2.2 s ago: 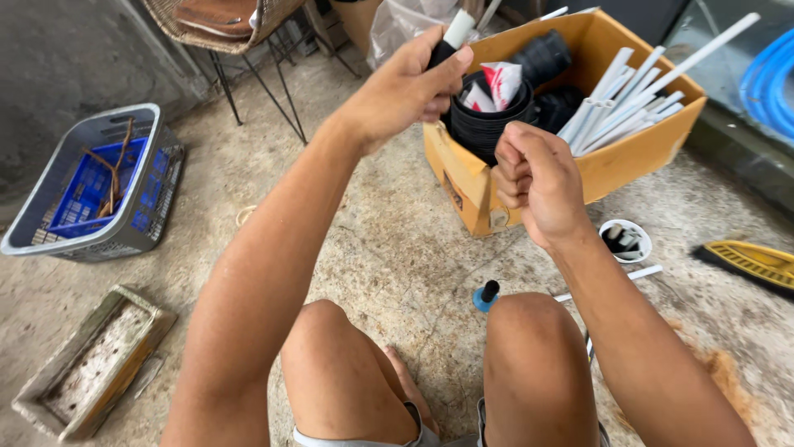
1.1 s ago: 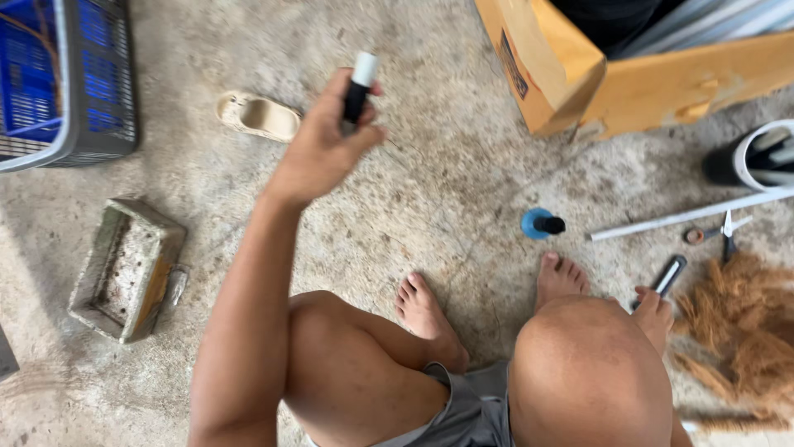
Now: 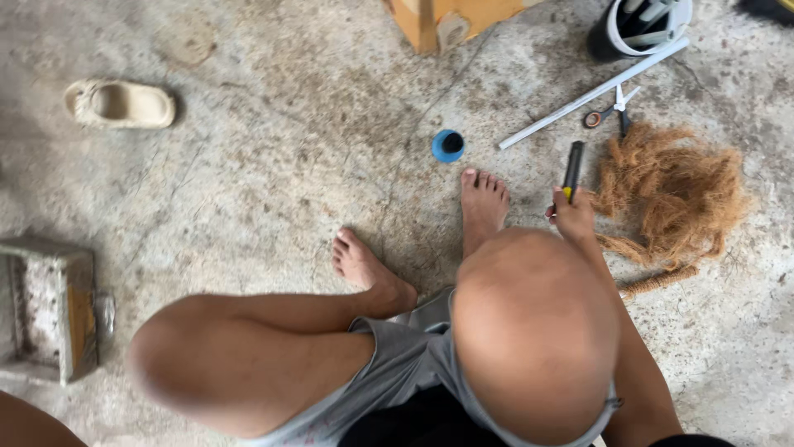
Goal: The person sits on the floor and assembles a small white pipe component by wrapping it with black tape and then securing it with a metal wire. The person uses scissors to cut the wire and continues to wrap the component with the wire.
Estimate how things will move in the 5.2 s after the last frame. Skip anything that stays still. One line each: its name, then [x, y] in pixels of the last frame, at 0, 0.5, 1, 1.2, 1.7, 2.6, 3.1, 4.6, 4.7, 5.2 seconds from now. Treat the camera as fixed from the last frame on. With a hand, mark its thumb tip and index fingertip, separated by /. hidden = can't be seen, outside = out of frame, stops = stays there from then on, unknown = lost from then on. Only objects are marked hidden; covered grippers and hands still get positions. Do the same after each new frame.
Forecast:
short pale pipe wound with black thread: hidden hidden hidden hidden hidden [308, 202] [376, 154] [466, 245] [436, 143] [480, 246]
black and yellow utility knife: [571, 178] [599, 156] [508, 129] [537, 141] [539, 175] [543, 230] stops
left hand: [173, 219]/[182, 214] [218, 267]/[229, 256] [233, 306]/[252, 278] outside unknown
right hand: [555, 189]/[557, 196] [588, 163]/[576, 166] [503, 152]/[500, 156] [504, 143]/[507, 152] [546, 132]/[548, 134] [384, 172]/[394, 187] [398, 148]/[439, 153] [478, 214]/[481, 200] [448, 166]/[468, 169] [517, 224]/[524, 211]

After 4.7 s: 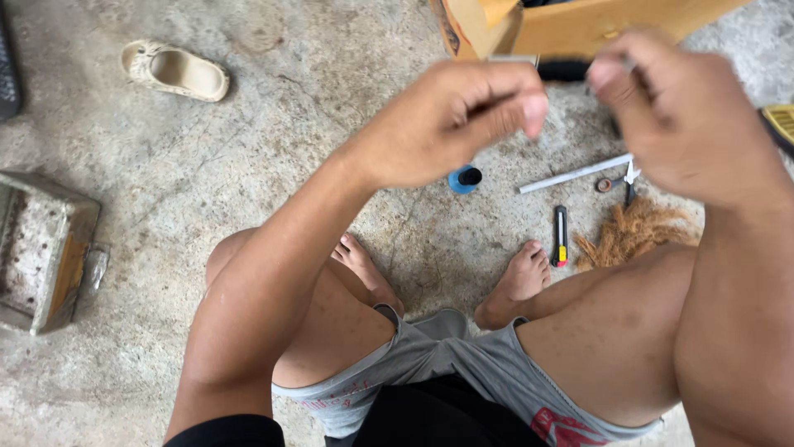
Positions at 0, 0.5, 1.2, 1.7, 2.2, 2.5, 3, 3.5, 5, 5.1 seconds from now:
short pale pipe wound with black thread: [562, 71] [548, 184] [579, 152] [509, 185] [498, 151] [502, 147] [516, 115] [516, 137] [510, 187] [524, 156]
left hand: [534, 103]/[524, 116] [534, 91]/[522, 121] [570, 138]/[558, 161] [511, 147]/[506, 163] [488, 145]/[493, 153] [491, 132]/[487, 152] [499, 142]/[494, 157] [501, 147]/[499, 161] [509, 165]/[504, 177] [504, 167]/[495, 181]
right hand: [571, 85]/[575, 99] [589, 161]/[588, 161] [600, 155]/[597, 167] [526, 168]/[531, 182] [513, 144]/[512, 161] [512, 142]/[514, 161] [531, 129]/[536, 149] [531, 138]/[538, 149] [523, 171]/[522, 181] [535, 157]/[535, 163]

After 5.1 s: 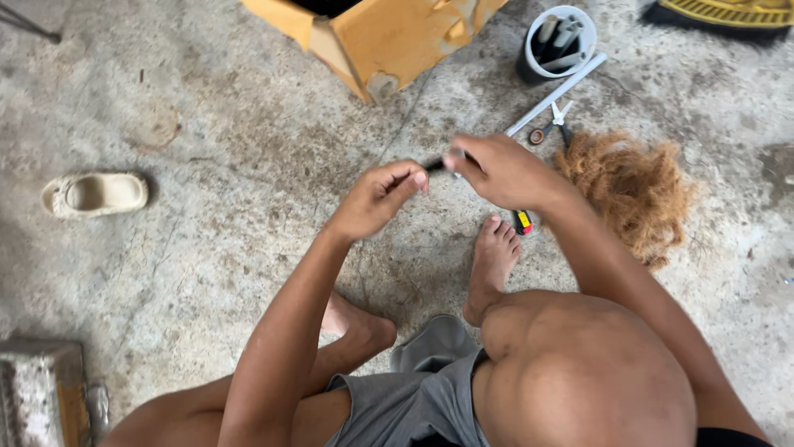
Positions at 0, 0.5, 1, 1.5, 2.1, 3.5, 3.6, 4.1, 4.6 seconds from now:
short pale pipe wound with black thread: [435, 165] [435, 167] [446, 206] [445, 189] [420, 135] [425, 169] [445, 185] [442, 197] [445, 157]
left hand: [423, 182]/[423, 196] [425, 186]/[424, 195] [414, 185]/[417, 198] [422, 168]/[421, 184] [416, 174]/[418, 186] [420, 186]/[424, 190] [420, 184]/[423, 191] [420, 188]/[421, 193] [435, 202]/[437, 205]
right hand: [444, 163]/[450, 166] [440, 169]/[447, 170] [436, 180]/[451, 184] [453, 184]/[473, 195] [443, 136]/[445, 134] [444, 164]/[446, 174] [454, 185]/[467, 191] [453, 188]/[461, 197] [469, 164]/[470, 168]

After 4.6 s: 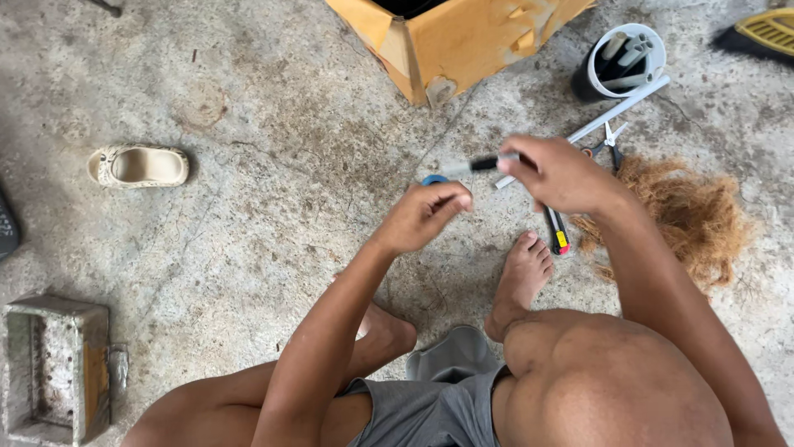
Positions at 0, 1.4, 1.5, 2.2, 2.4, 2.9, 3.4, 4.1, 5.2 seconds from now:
short pale pipe wound with black thread: [484, 163] [480, 183] [485, 235] [335, 119] [322, 107] [338, 108] [344, 111] [349, 70] [325, 52]
small scissors: [607, 144] [607, 144] [607, 144] [607, 144] [607, 144] [607, 144] [573, 133] [601, 131] [411, 160]
left hand: [468, 208]/[469, 212] [465, 216]/[469, 215] [456, 204]/[466, 197] [371, 114]/[357, 123] [349, 105]/[336, 107] [366, 109]/[346, 119] [369, 95]/[358, 103] [351, 69]/[357, 60] [322, 28]/[334, 37]
right hand: [508, 172]/[508, 177] [504, 181]/[495, 189] [504, 226]/[501, 229] [545, 226]/[574, 205] [551, 253]/[569, 244] [575, 192]/[590, 184] [574, 167]/[617, 158] [628, 146]/[631, 130] [442, 201]/[429, 162]

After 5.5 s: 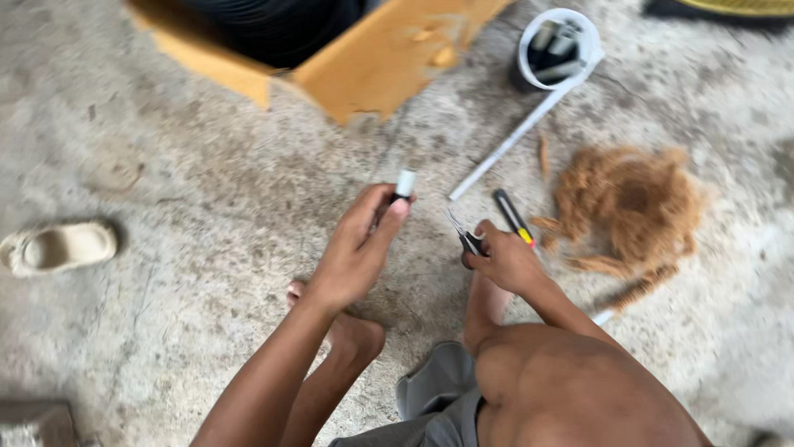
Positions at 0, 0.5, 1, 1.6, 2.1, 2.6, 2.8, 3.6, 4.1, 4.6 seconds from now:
short pale pipe wound with black thread: [401, 199] [538, 61] [514, 75] stops
small scissors: [466, 238] [448, 262] [441, 257] stops
short bare grey pipe: [558, 71] [558, 71] [558, 71] [541, 123] [330, 213] [384, 309] [376, 302] [359, 292] [349, 288] [356, 285]
long white pipe wrapped in coconut fiber: [627, 300] [627, 300] [627, 300] [627, 300] [627, 300] [627, 300] [622, 355] [609, 382] [662, 297] [463, 210]
short brown tube with black thread: hidden [558, 355] [558, 355] [558, 355] [558, 355] [558, 355] [552, 367] [565, 401] [581, 330] [481, 287]
left hand: [402, 200]/[407, 195] [579, 74]/[567, 52] [547, 87]/[539, 52] [518, 243]/[512, 191] [328, 248]/[343, 265] [398, 274]/[395, 275] [387, 278]/[382, 278] [362, 302]/[354, 301] [352, 294]/[346, 296] [358, 294]/[350, 288]
right hand: [465, 256]/[475, 230] [461, 283]/[467, 264] [582, 86]/[601, 60] [599, 131]/[595, 135] [633, 270]/[615, 271] [535, 363]/[550, 348] [526, 362]/[540, 345] [560, 391]/[551, 404] [611, 308]/[602, 309] [493, 268]/[489, 282]

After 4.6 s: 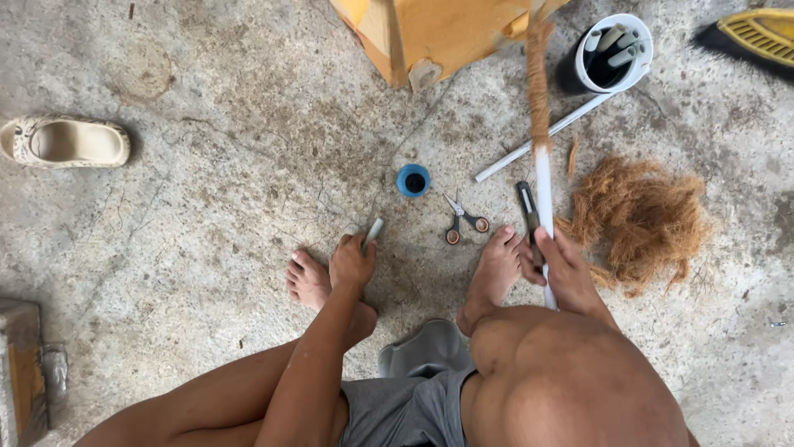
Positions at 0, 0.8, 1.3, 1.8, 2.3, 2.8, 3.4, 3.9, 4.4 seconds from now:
short bare grey pipe: [372, 233] [403, 257] [403, 257] [403, 257] [393, 229] [412, 216] [484, 210] [491, 211] [470, 199]
long white pipe wrapped in coconut fiber: [541, 155] [678, 134] [709, 170] [613, 175] [607, 184] [595, 163] stops
short brown tube with black thread: [535, 243] [580, 208] [542, 182] [555, 198] [567, 221] [557, 203] stops
left hand: [373, 242]/[364, 236] [563, 221]/[560, 183] [519, 198]/[542, 172] [551, 224]/[529, 172] [398, 242]/[379, 222] [408, 228]/[406, 226] [399, 188]/[394, 190] [412, 153]/[408, 152] [458, 169]/[451, 170]
right hand: [539, 232]/[530, 246] [574, 214]/[551, 200] [584, 220]/[567, 190] [571, 194]/[561, 199] [572, 210]/[579, 220] [528, 229]/[534, 215] [481, 212]/[474, 222] [506, 211]/[487, 223] [476, 214]/[464, 207]

